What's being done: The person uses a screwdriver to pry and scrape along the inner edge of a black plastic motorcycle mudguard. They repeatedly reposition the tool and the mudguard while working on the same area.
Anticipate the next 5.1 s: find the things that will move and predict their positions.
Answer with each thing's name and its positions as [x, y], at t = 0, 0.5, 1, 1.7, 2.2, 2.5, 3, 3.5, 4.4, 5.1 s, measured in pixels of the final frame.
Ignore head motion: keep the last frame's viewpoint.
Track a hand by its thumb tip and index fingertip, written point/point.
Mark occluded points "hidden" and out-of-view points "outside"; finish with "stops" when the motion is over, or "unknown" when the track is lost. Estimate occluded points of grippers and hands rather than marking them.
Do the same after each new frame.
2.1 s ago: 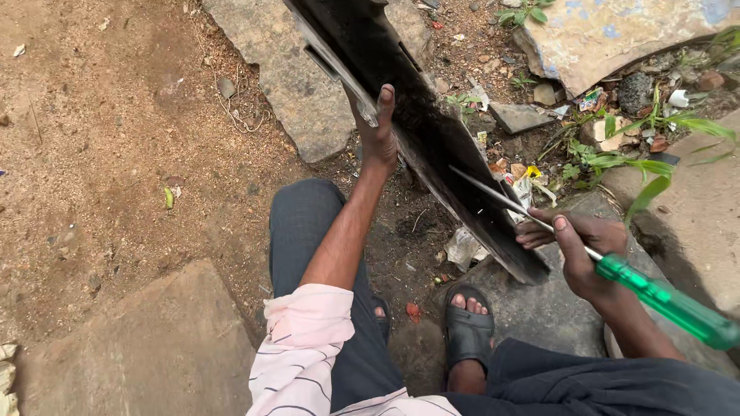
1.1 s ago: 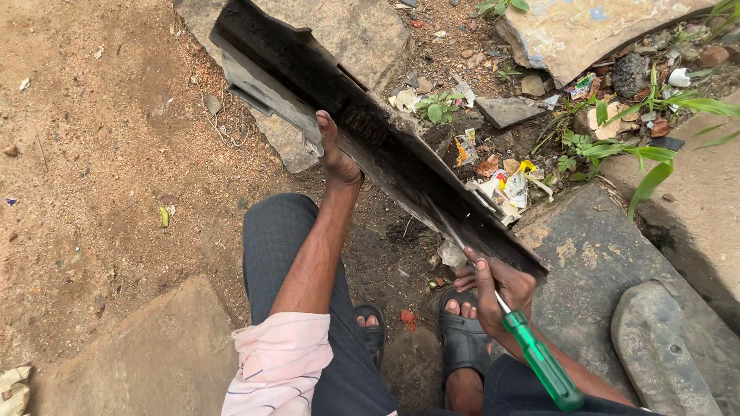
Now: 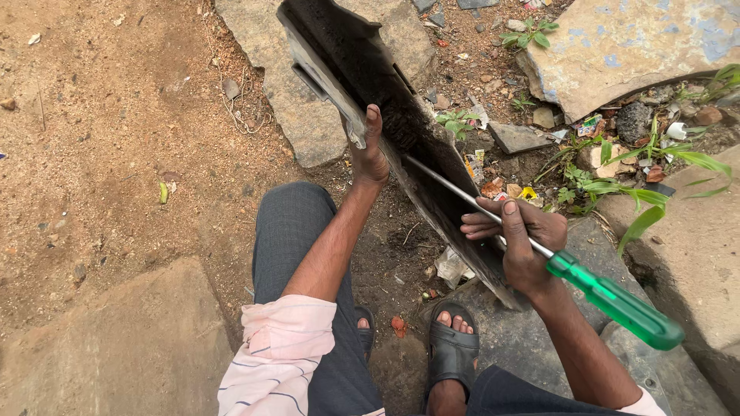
green-handled screwdriver: [546, 252] [460, 254] [468, 269] [458, 262] [467, 260] [483, 257] [457, 269] [470, 256] [477, 249] [476, 252]
left hand: [377, 118]/[366, 102] [387, 115]/[338, 86] [388, 118]/[334, 93] [385, 121]/[335, 90] [386, 130]/[340, 100] [386, 126]/[336, 97] [384, 121]/[341, 91] [389, 124]/[352, 96] [391, 124]/[348, 89] [394, 121]/[339, 86]
right hand: [493, 194]/[468, 192] [417, 206]/[415, 191] [417, 206]/[420, 177] [412, 204]/[416, 173] [405, 200]/[421, 205] [412, 198]/[427, 203] [403, 212]/[408, 196] [416, 192]/[422, 189] [421, 188]/[438, 197] [413, 197]/[430, 196]

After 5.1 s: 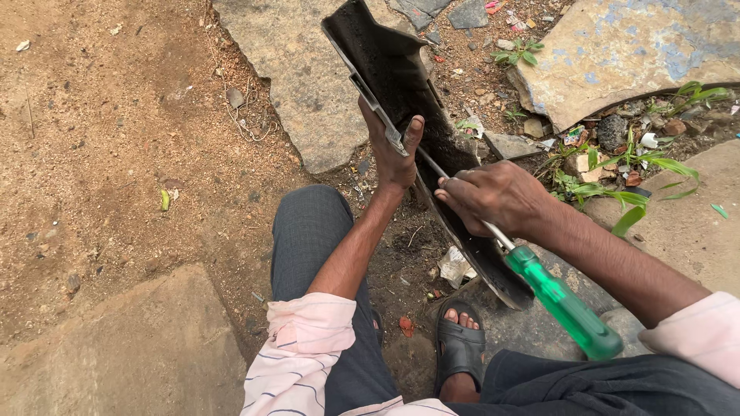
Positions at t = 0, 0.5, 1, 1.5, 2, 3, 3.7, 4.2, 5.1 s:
black plastic mudguard: [432, 139] [433, 148] [431, 158] [440, 156] [442, 161] [437, 150] [436, 145] [441, 142] [443, 143]
green-handled screwdriver: [509, 245] [567, 201] [549, 211] [548, 223] [561, 215] [594, 226] [613, 197] [621, 198] [583, 198]
left hand: [421, 124]/[363, 92] [418, 132]/[387, 100] [417, 133]/[379, 98] [430, 143]/[388, 109] [431, 148]/[415, 122] [422, 146]/[386, 119] [425, 140]/[393, 113] [427, 144]/[399, 118] [430, 130]/[379, 96]
right hand: [446, 194]/[461, 194] [471, 167]/[495, 179] [455, 170]/[469, 182] [458, 188]/[480, 188] [469, 177]/[486, 181] [485, 193]/[483, 179] [500, 157]/[491, 167] [505, 149]/[499, 157] [478, 148]/[477, 161]

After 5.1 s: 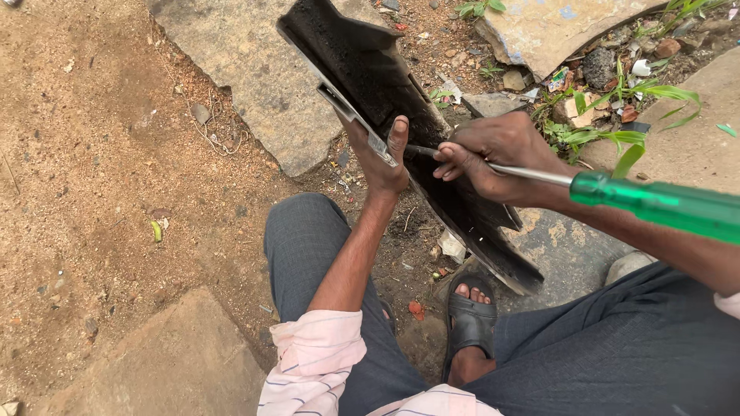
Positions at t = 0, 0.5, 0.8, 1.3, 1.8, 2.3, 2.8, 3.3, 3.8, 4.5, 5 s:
green-handled screwdriver: [567, 180] [583, 176] [555, 217] [570, 216] [535, 241] [560, 215] [558, 195] [566, 188] [614, 167] [530, 258] [560, 220]
left hand: [399, 127]/[340, 100] [394, 136]/[359, 117] [395, 139]/[353, 121] [397, 124]/[343, 95] [395, 123]/[326, 97] [399, 123]/[326, 95] [395, 124]/[326, 93] [394, 121]/[323, 95] [398, 121]/[323, 98] [399, 120]/[327, 95] [398, 120]/[321, 99]
right hand: [449, 145]/[451, 157] [457, 159]/[465, 164] [455, 155]/[472, 161] [462, 168]/[474, 167] [443, 189]/[456, 182] [452, 184]/[464, 178] [449, 183]/[460, 178] [452, 160]/[453, 166] [470, 159]/[491, 159] [448, 206]/[457, 186] [457, 192]/[458, 177]

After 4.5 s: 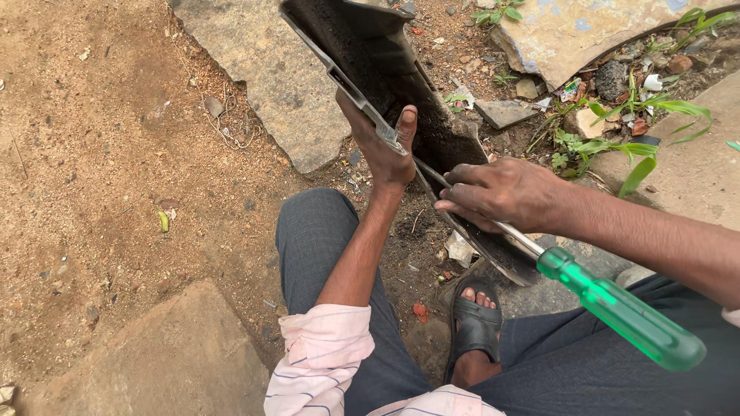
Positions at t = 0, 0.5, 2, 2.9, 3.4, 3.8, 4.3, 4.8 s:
green-handled screwdriver: [536, 251] [567, 214] [584, 189] [560, 221] [582, 169] [570, 200] [560, 198] [574, 191]
right hand: [455, 198]/[465, 179] [465, 185]/[467, 171] [474, 171]/[485, 165] [459, 194]/[459, 175] [465, 170]/[468, 167] [463, 179]/[474, 170] [448, 172]/[458, 171] [460, 161]/[476, 160]

